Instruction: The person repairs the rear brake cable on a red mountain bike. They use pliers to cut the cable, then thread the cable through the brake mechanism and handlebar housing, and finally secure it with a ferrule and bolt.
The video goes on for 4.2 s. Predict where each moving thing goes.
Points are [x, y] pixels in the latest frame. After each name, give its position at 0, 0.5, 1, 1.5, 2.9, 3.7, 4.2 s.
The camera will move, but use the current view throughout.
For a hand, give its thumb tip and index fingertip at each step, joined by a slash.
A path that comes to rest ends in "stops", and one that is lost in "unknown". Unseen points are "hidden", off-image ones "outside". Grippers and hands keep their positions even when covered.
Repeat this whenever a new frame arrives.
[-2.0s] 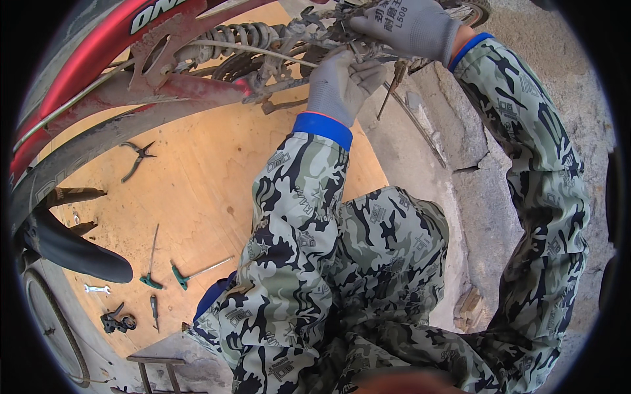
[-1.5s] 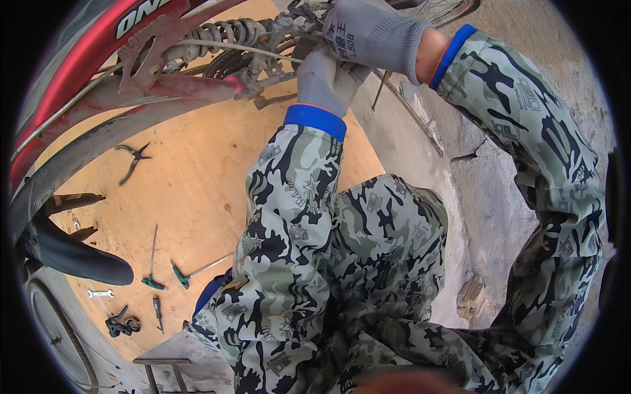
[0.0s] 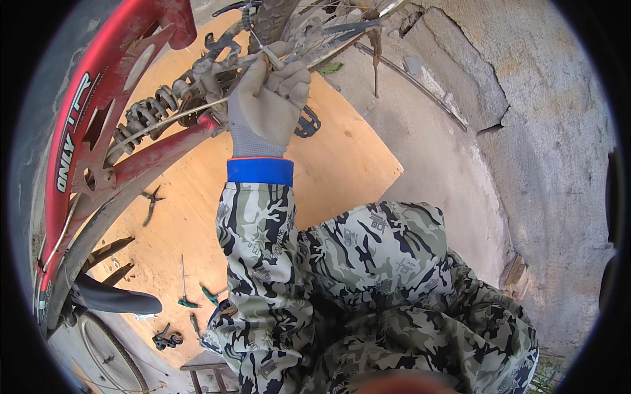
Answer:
adjustable wrench: hidden [343, 56] [262, 38] [253, 43] [252, 39] [278, 30] [282, 28]
brake cable with beige housing: [173, 118] [176, 118] [188, 102] [186, 101] [186, 107] [184, 117] [188, 114]
left hand: [259, 60]/[283, 47] [255, 66]/[272, 53] [263, 65]/[272, 53] [265, 66]/[275, 53] [276, 63]/[282, 49] [278, 60]/[293, 53] [271, 57]/[284, 51]
right hand: [393, 206]/[387, 213] [350, 71]/[338, 51] [294, 40]/[283, 30] [287, 34]/[271, 28] [291, 21]/[283, 20] [325, 16]/[305, 15] [318, 35]/[299, 18]

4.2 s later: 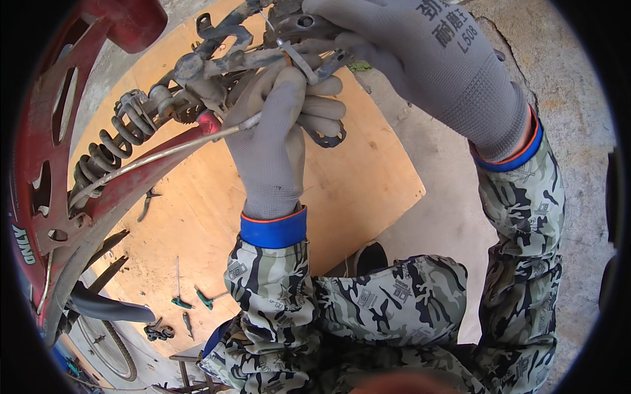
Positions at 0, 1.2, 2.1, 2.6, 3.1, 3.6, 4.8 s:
adjustable wrench: [310, 25] [397, 102] [477, 40] [328, 77] [342, 75] [330, 71] [303, 89]
brake cable with beige housing: [168, 152] [152, 143] [149, 174] [161, 165] [163, 176] [163, 173] [154, 156]
small silver ferrule: hidden [282, 41] [264, 53] [256, 57] [268, 53] [268, 50] [258, 46]
left hand: [289, 68]/[309, 57] [265, 63]/[306, 65] [295, 92]/[254, 43] [288, 90]/[253, 52] [289, 91]/[252, 48] [295, 85]/[259, 41] [274, 78]/[300, 109]
right hand: [367, 43]/[339, 12] [400, 91]/[378, 101] unknown

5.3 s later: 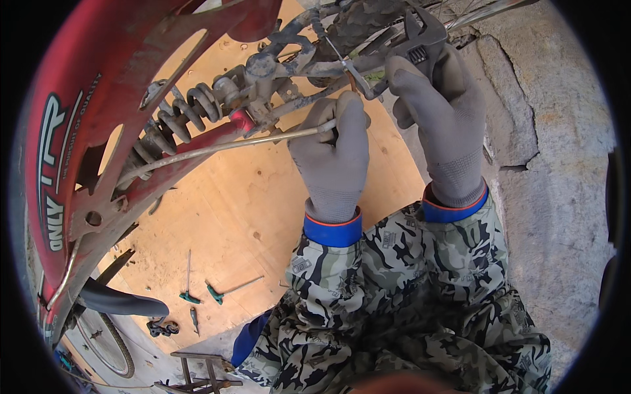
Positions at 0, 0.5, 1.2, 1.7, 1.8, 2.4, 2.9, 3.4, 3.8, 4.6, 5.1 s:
adjustable wrench: [422, 57] [378, 50] [372, 55] [381, 39] [375, 39] [307, 46] [343, 36] [337, 37] [346, 35] [384, 26] [369, 28]
left hand: [351, 98]/[357, 127] [351, 105]/[350, 131] [357, 108]/[354, 133] [353, 109]/[353, 131] [353, 109]/[354, 130] [355, 113]/[349, 135] [354, 112]/[347, 134] [351, 112]/[349, 135] [352, 110]/[355, 131] [360, 105]/[363, 101] [364, 102]/[364, 112]
right hand: [399, 62]/[394, 60] [368, 73]/[355, 44] [366, 81]/[349, 45] [367, 75]/[352, 50] [363, 62]/[350, 39] [321, 57]/[340, 66] [327, 53]/[336, 68] [322, 60]/[333, 73] [322, 52]/[326, 66] [338, 34]/[341, 47] [328, 49]/[333, 59]

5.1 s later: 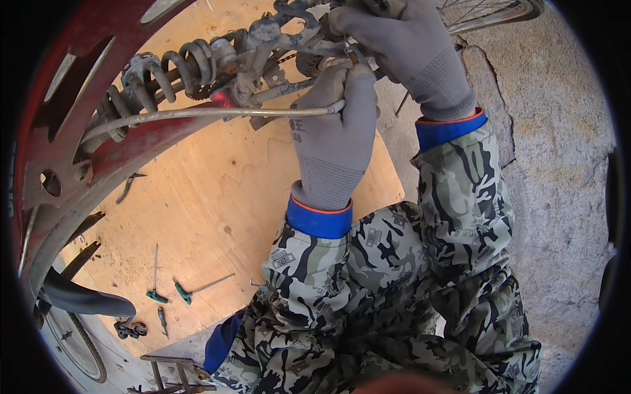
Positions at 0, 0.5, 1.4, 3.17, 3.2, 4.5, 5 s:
adjustable wrench: [383, 6] [366, 7] [349, 10] hidden hidden [442, 14] [472, 23]
left hand: [370, 77]/[363, 91] [349, 72]/[369, 84] [354, 73]/[367, 87] [370, 75]/[365, 82] [370, 75]/[365, 81] [356, 73]/[367, 93] [354, 73]/[360, 68]
right hand: [337, 20]/[340, 32] [333, 24]/[340, 39] [331, 38]/[330, 43] [346, 16]/[345, 26] [345, 16]/[344, 26] outside [428, 7]/outside

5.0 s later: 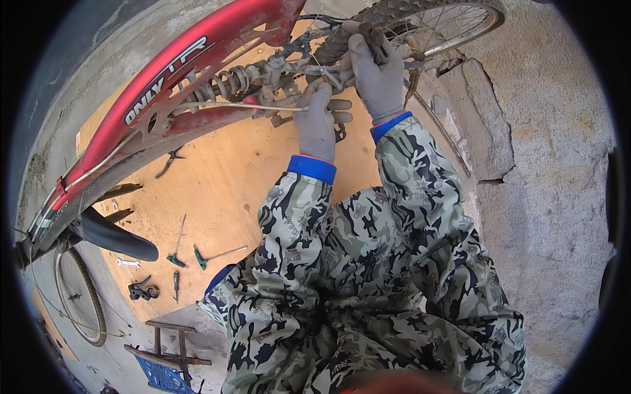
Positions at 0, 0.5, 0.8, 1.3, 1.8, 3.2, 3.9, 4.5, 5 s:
adjustable wrench: [375, 42] [338, 48] [302, 58] [308, 34] [341, 39] [411, 221] hidden hidden hidden
brake cable with beige housing: [242, 105] [254, 94] [258, 87] [257, 90] [257, 98] [228, 119] [253, 111] [234, 101] [240, 90]
ribbed rubber cable boot: [307, 46] [307, 46] hidden hidden hidden [407, 119] [371, 96] hidden hidden
left hand: [322, 83]/[331, 80] [312, 82]/[324, 76] [315, 85]/[319, 76] [325, 91]/[326, 77] [316, 116]/[322, 96] [331, 193]/[350, 151] [282, 168]/[315, 152] [90, 175]/[108, 165] [98, 174]/[108, 171]
right hand: [354, 39]/[347, 35] [370, 60]/[368, 48] [352, 53]/[337, 34] [349, 33]/[353, 19] [358, 51]/[368, 57] [456, 120]/[424, 101] [418, 70]/[370, 70] [281, 118]/[288, 97] [278, 115]/[279, 101]

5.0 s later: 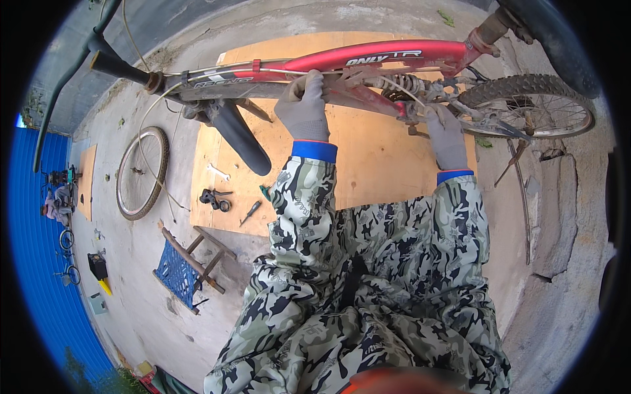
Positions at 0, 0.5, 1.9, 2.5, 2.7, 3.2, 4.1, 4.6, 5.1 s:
brake cable with beige housing: [402, 89] [411, 93] [412, 89] [422, 89] [430, 94] stops
small silver ferrule: hidden hidden [495, 138] [481, 151] [458, 178] hidden hidden [390, 148] [398, 150]
left hand: [316, 71]/[318, 76] [279, 78]/[286, 85] [322, 67]/[326, 70] [337, 68]/[346, 71] [427, 119]/[434, 134] [406, 108]/[418, 110] [404, 143]/[399, 125] [402, 148]/[396, 138] [411, 153]/[400, 132]
right hand: [429, 111]/[429, 106] [435, 111]/[437, 105] [521, 130]/[499, 109] [531, 133]/[511, 107] [517, 124]/[497, 100] [511, 129]/[505, 124] [414, 119]/[407, 120] [411, 120]/[398, 126] [427, 122]/[411, 117]

